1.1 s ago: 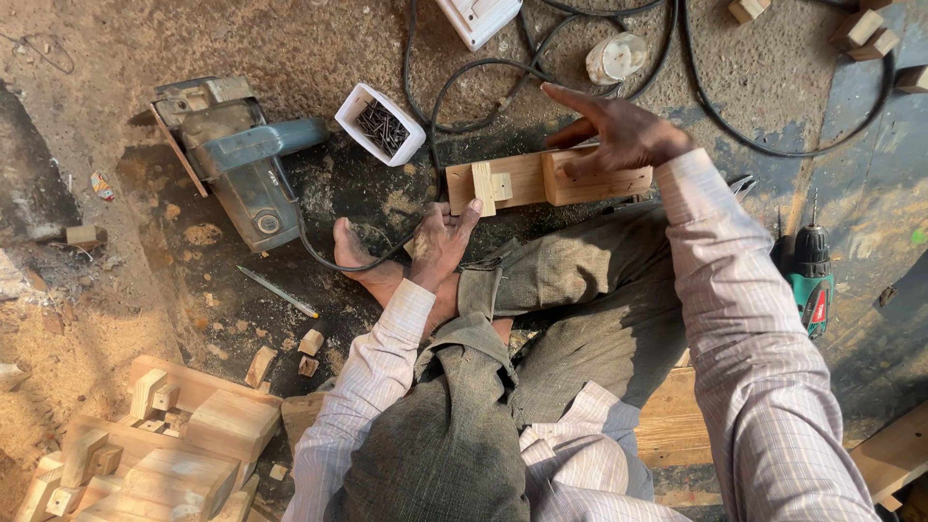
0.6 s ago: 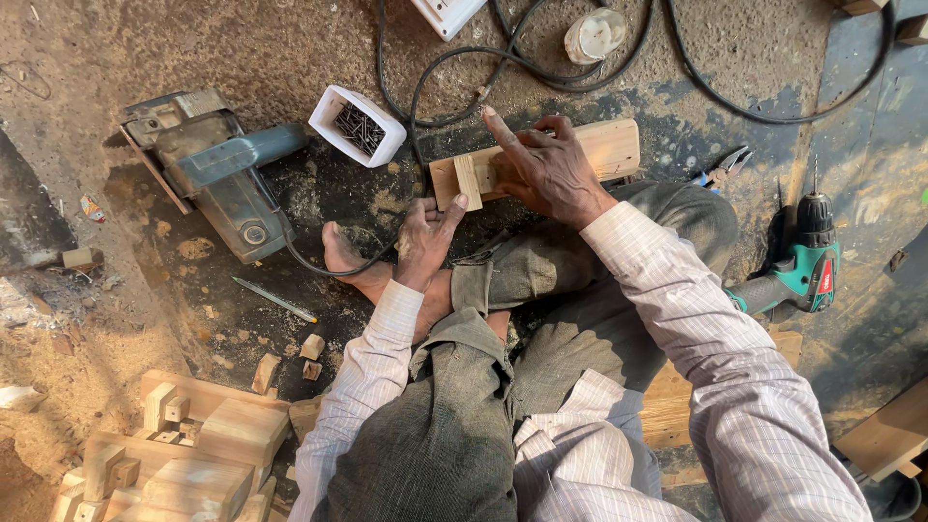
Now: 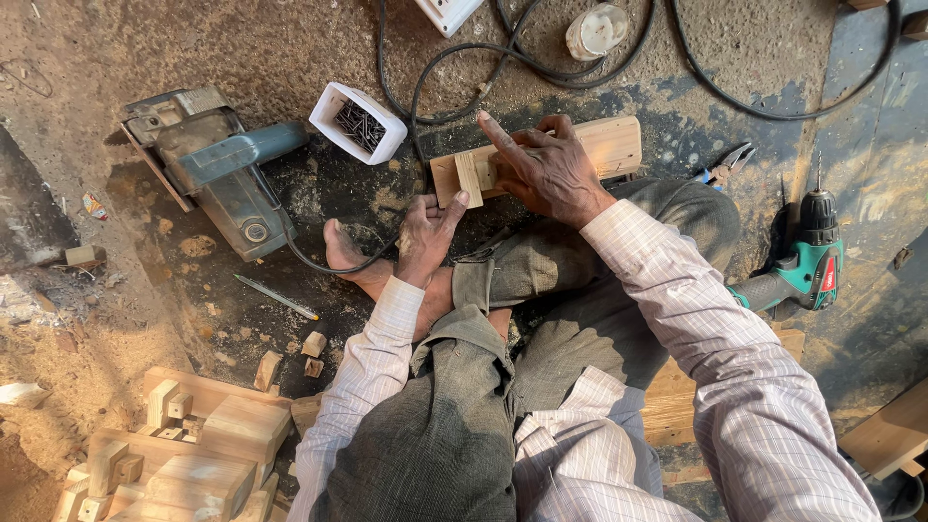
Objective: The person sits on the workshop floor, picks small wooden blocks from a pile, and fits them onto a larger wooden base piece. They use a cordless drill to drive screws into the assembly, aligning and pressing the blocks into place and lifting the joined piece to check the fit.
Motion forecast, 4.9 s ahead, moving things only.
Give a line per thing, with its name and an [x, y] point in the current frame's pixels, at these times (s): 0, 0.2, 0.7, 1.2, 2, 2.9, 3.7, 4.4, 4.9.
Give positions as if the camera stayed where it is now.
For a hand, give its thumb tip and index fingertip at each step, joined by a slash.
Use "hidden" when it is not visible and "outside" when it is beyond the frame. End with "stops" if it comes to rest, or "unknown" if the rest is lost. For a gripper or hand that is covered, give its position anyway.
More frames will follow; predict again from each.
left hand: [469, 188]/[441, 195] [470, 187]/[441, 194] [467, 188]/[439, 192] [372, 124]/[351, 120] [367, 129]/[350, 118] [396, 181]/[410, 169] [451, 282]/[465, 269] [433, 262]/[428, 241] [479, 177]/[477, 171]
right hand: [495, 190]/[481, 109] [497, 188]/[482, 109] [496, 185]/[481, 109] [575, 166]/[630, 99] [775, 237]/[815, 222] [793, 242]/[817, 226] [686, 206]/[720, 177] [682, 204]/[715, 175] [667, 201]/[700, 171]

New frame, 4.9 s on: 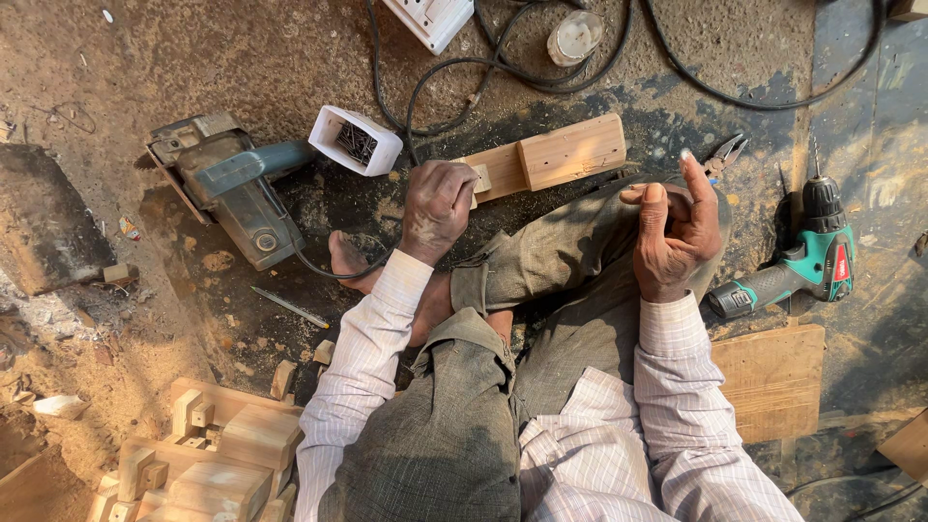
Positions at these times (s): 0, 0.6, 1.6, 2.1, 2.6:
wooden base with attached blocks: [525, 164] [525, 164] [529, 163] [497, 140] [493, 161]
left hand: [473, 180]/[469, 173] [475, 186]/[476, 180] [474, 213]/[447, 140] [511, 214]/[491, 183] [522, 199]/[504, 173]
right hand: [655, 190]/[686, 157] [645, 190]/[678, 156] [560, 184]/[543, 94] [521, 202]/[589, 92] [481, 254]/[537, 180]

